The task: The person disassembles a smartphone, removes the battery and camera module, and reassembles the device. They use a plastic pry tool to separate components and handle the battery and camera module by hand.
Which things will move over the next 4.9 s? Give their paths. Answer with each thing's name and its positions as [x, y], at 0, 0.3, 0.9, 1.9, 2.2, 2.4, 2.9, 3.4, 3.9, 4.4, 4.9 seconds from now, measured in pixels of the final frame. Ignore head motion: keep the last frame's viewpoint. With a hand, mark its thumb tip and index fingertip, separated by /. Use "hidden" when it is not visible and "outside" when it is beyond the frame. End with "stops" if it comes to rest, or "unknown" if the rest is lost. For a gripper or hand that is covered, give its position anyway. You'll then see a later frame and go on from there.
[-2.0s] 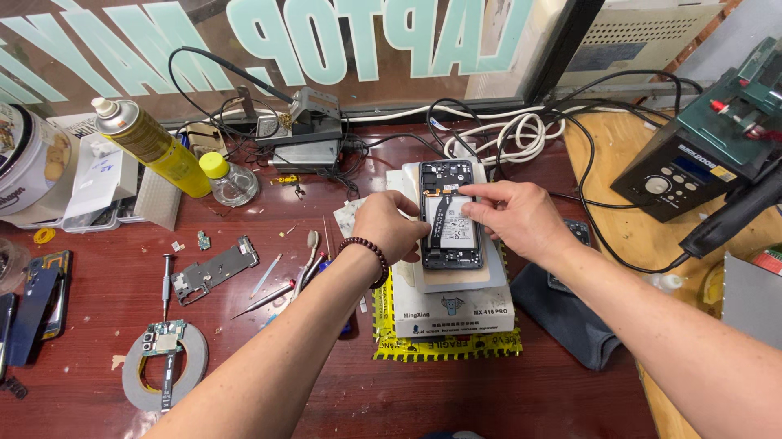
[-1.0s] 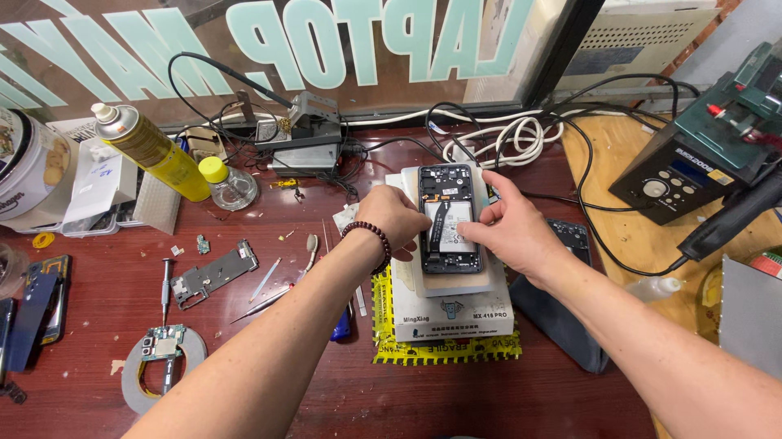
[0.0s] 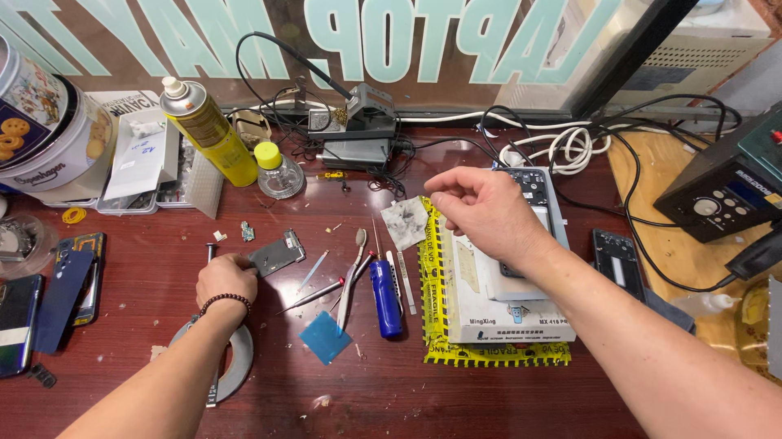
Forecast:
tiny phone camera module: hidden hidden [487, 177] [493, 196] [496, 194] stops
left hand: [251, 272]/[246, 262] [255, 271]/[252, 266] [474, 176]/[484, 178] [480, 196]/[476, 193] [486, 194]/[484, 191] [489, 197]/[482, 194] [493, 200]/[485, 194] [488, 200]/[483, 194] [482, 197]/[482, 192] [480, 197]/[480, 193] [490, 200]/[485, 194]
right hand: [434, 199]/[428, 191] [445, 198]/[439, 192] [542, 185]/[532, 175] [513, 202]/[504, 193] [513, 199]/[503, 195] [510, 201]/[498, 197] [505, 197]/[494, 193] [505, 195]/[499, 191] [500, 199]/[494, 197] [499, 195]/[497, 186] [501, 196]/[497, 196]

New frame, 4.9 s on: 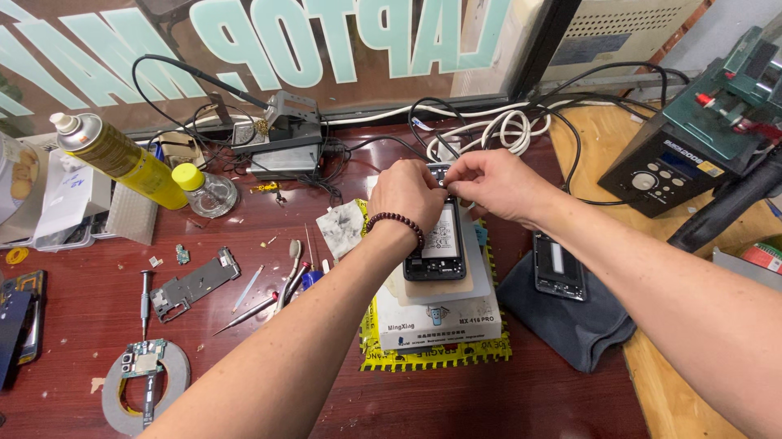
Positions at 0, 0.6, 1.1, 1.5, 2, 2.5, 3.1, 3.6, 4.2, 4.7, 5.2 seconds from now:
left hand: [437, 193]/[433, 188] [429, 190]/[431, 187] [445, 191]/[446, 186] [442, 194]/[445, 192] [438, 194]/[439, 189] [431, 204]/[438, 194] [440, 213]/[447, 202] [391, 202]/[391, 191] [419, 217]/[399, 191] stops
right hand: [450, 188]/[447, 189] [452, 193]/[447, 182] [457, 184]/[457, 182] [451, 187]/[453, 186] [451, 189]/[454, 185] [456, 185]/[458, 181] [452, 188]/[458, 182] [456, 189]/[459, 185] [461, 182]/[466, 177] [463, 181]/[466, 179] [467, 181]/[470, 179]

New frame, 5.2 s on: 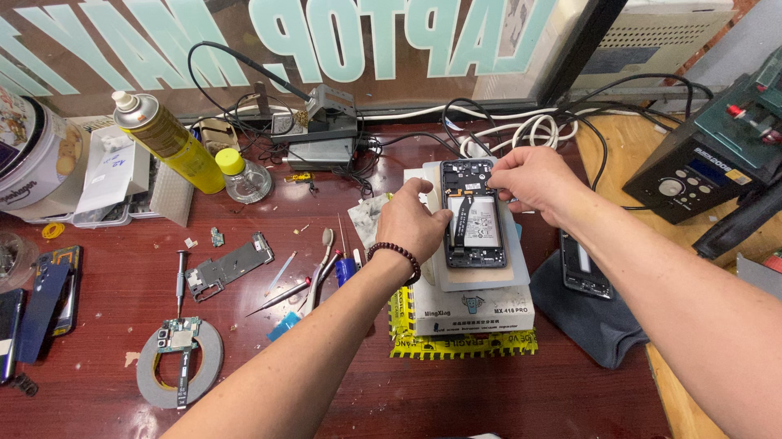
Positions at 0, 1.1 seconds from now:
left hand: [447, 215]/[428, 188] [238, 243]/[228, 232]
right hand: [490, 182]/[492, 181] [412, 194]/[411, 190]

